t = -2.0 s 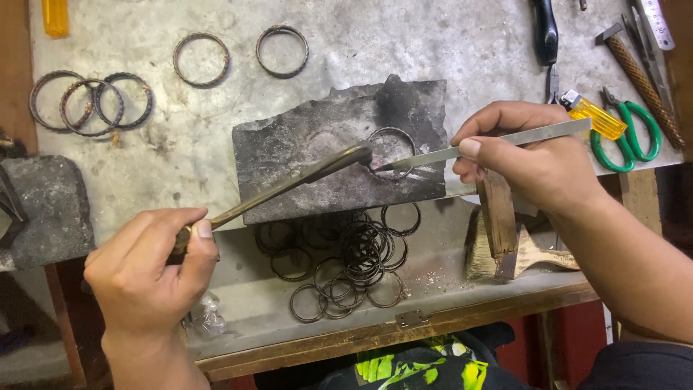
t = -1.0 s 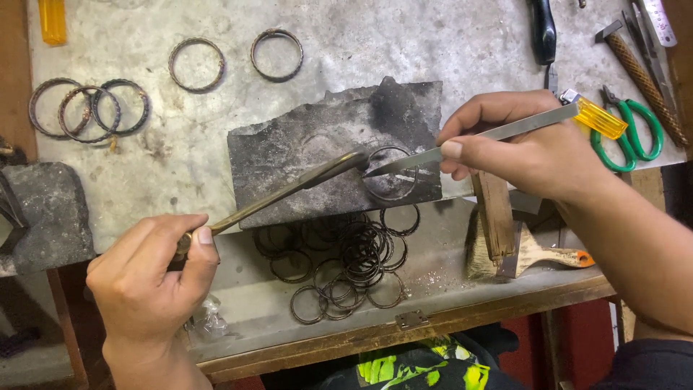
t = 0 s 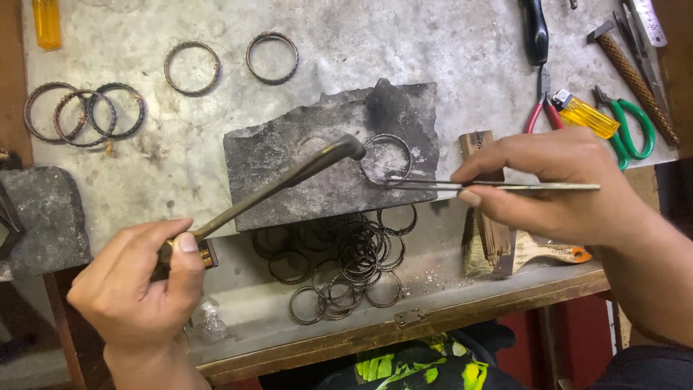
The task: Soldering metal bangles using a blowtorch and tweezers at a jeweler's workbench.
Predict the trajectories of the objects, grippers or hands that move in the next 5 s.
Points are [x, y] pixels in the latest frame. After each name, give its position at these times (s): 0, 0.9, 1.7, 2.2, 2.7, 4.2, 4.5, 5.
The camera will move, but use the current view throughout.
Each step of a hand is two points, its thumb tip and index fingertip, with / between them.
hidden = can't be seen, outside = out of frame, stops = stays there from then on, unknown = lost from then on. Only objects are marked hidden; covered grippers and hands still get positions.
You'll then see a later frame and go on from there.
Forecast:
brass blowtorch: [265, 193] [276, 201] [277, 200] [277, 199] [259, 195] [285, 207] stops
long steel tweezers: [493, 185] [460, 138] [508, 158] [491, 149] [492, 146] [481, 218] stops
left hand: [183, 232]/[189, 223] [206, 230]/[206, 226] [205, 235]/[204, 227] [203, 234]/[204, 226] [161, 247]/[168, 231] [200, 240]/[202, 227] [195, 240]/[198, 226] [204, 240]/[204, 227]
right hand: [464, 196]/[456, 185] [457, 137]/[446, 134] [501, 162]/[492, 150] [481, 147]/[471, 141] [483, 143]/[473, 138] [471, 223]/[478, 211] [465, 222]/[476, 210] [464, 221]/[474, 210]

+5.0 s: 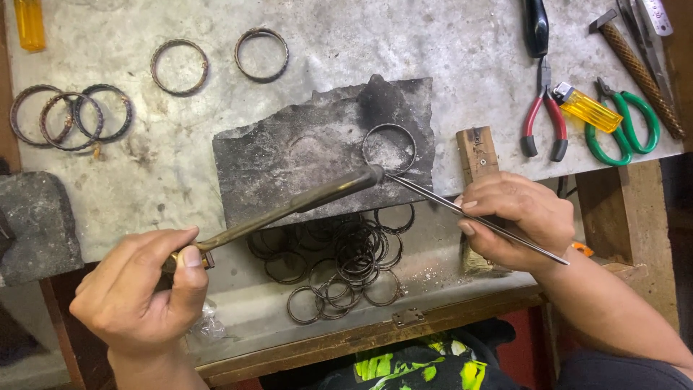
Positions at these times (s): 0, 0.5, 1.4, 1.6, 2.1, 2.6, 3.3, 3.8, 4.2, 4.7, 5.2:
brass blowtorch: [277, 210] [278, 210] [277, 211] [279, 210] [265, 209] [271, 210] [276, 209] [278, 208] [271, 205] [216, 170] [167, 161]
long steel tweezers: [475, 219] [476, 218] [477, 213] [477, 213] [475, 213] [476, 213] [477, 213] [477, 213] [476, 213] [492, 199] [497, 227]
dark metal bangle: [389, 149] [389, 149] [389, 149] [389, 149] [389, 149] [389, 149] [389, 149] [389, 149] [389, 149] [389, 152] [354, 218]
left hand: [191, 247]/[192, 232] [192, 247]/[194, 232] [192, 249]/[192, 232] [192, 247]/[194, 232] [171, 247]/[175, 232] [182, 251]/[184, 233] [189, 244]/[191, 231] [194, 243]/[194, 230] [181, 240]/[187, 229] [134, 240]/[142, 227] [96, 244]/[111, 229]
right hand: [460, 221]/[470, 210] [463, 218]/[470, 210] [465, 213]/[469, 206] [465, 213]/[469, 206] [463, 219]/[468, 203] [463, 216]/[468, 203] [463, 216]/[469, 204] [462, 215]/[470, 203] [462, 218]/[469, 203] [479, 196]/[486, 182] [474, 225]/[473, 211]

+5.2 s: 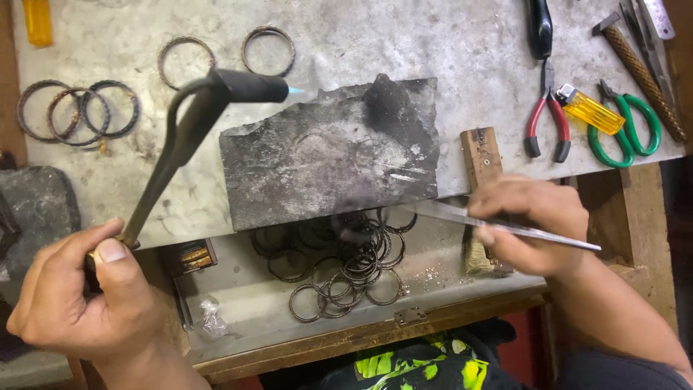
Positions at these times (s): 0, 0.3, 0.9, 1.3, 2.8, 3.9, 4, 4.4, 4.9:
brass blowtorch: [173, 157] [131, 135] [68, 119] [190, 158] [277, 193] stops
long steel tweezers: [500, 226] [510, 183] outside [486, 120] [469, 200] stops
dark metal bangle: [357, 217] [291, 295] stops
dark metal bangle: [267, 53] [267, 53] [256, 50] [351, 132] [362, 173] stops
left hand: [102, 239]/[117, 224] [71, 241]/[90, 223] [35, 239]/[55, 225] [114, 238]/[128, 219] [203, 229]/[205, 220] [198, 234]/[200, 222] stops
right hand: [478, 225]/[477, 210] [466, 178]/[464, 167] outside/[329, 4] [455, 111]/[460, 111] [457, 201]/[464, 190] stops

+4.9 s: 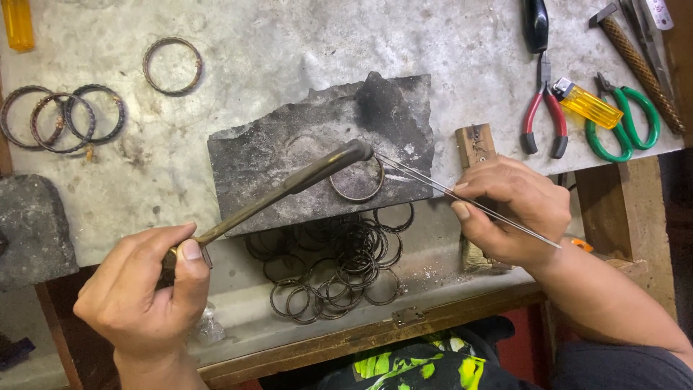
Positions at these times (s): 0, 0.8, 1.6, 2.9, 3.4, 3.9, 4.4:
brass blowtorch: [271, 196] [271, 194] [258, 190] [230, 182] [247, 191] [270, 198] [261, 195]
long steel tweezers: [467, 200] [467, 200] [466, 196] [471, 167] [463, 185] [463, 185] [473, 172]
dark metal bangle: [356, 174] [356, 174] [356, 174] [382, 109] [372, 139] stops
left hand: [185, 239]/[191, 230] [188, 237]/[192, 229] [173, 240]/[178, 226] [142, 243]/[149, 230] [164, 238]/[171, 230] [192, 237]/[194, 231] [182, 238]/[184, 233]
right hand: [454, 201]/[458, 190] [453, 200]/[458, 190] [459, 200]/[464, 184] [459, 174]/[465, 159] [454, 191]/[455, 177] [454, 190]/[455, 179] [469, 174]/[470, 160]

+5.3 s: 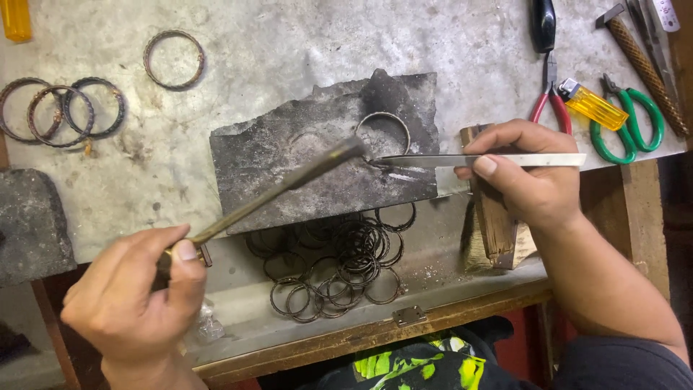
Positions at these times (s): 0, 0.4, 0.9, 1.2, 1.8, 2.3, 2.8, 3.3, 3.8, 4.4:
brass blowtorch: [266, 195] [267, 189] [272, 192] [275, 192] [261, 184] [273, 191] [282, 194] [272, 190] [281, 202] [288, 201]
long steel tweezers: [479, 160] [487, 135] [488, 116] [482, 117] [480, 149] [465, 118] [467, 124] [479, 126] [512, 141] [505, 136]
dark metal bangle: [382, 140] [382, 139] [382, 139] [388, 149] [390, 151] [389, 152] [395, 152] stops
left hand: [195, 248]/[189, 231] [187, 233]/[189, 226] [190, 232]/[193, 224] [196, 233]/[197, 227] [185, 234]/[185, 226] [192, 233]/[193, 226] [206, 232]/[205, 226] [197, 234]/[197, 227] [198, 240]/[199, 230] [208, 236]/[208, 228]
right hand: [476, 160]/[470, 148] [478, 133]/[470, 128] [464, 116]/[463, 119] [460, 119]/[461, 119] [477, 166]/[467, 153] [459, 120]/[451, 113] [465, 128]/[451, 123] [483, 132]/[470, 124] [492, 139]/[481, 135] [482, 135]/[476, 135]

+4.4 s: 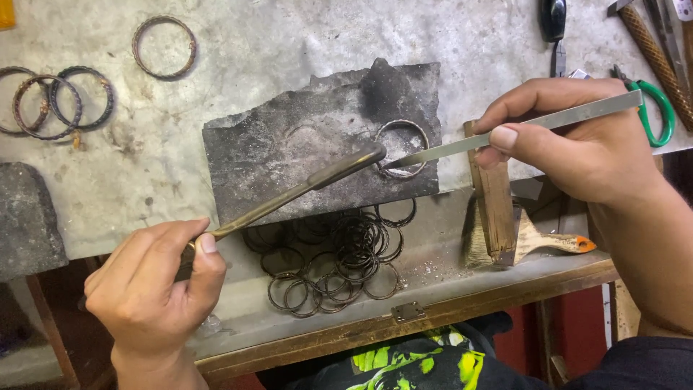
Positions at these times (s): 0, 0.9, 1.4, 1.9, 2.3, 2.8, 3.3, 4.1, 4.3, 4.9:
long steel tweezers: [512, 131] [515, 130] [522, 179] [514, 181] [511, 186] [464, 249] [425, 245] [506, 197] [496, 203] [491, 206]
left hand: [204, 234]/[203, 225] [204, 235]/[203, 227] [200, 237]/[198, 229] [206, 236]/[203, 227] [189, 239]/[191, 229] [214, 233]/[212, 222] [212, 233]/[212, 222] [185, 243]/[189, 227] [187, 243]/[191, 228] [193, 239]/[197, 228]
right hand: [488, 130]/[481, 130] [491, 131]/[485, 126] [480, 180]/[474, 161] [466, 182]/[459, 166] [463, 188]/[458, 169] [435, 246]/[435, 221] [423, 275]/[423, 253] [507, 199]/[507, 188] [489, 208]/[492, 194] [483, 208]/[484, 198]

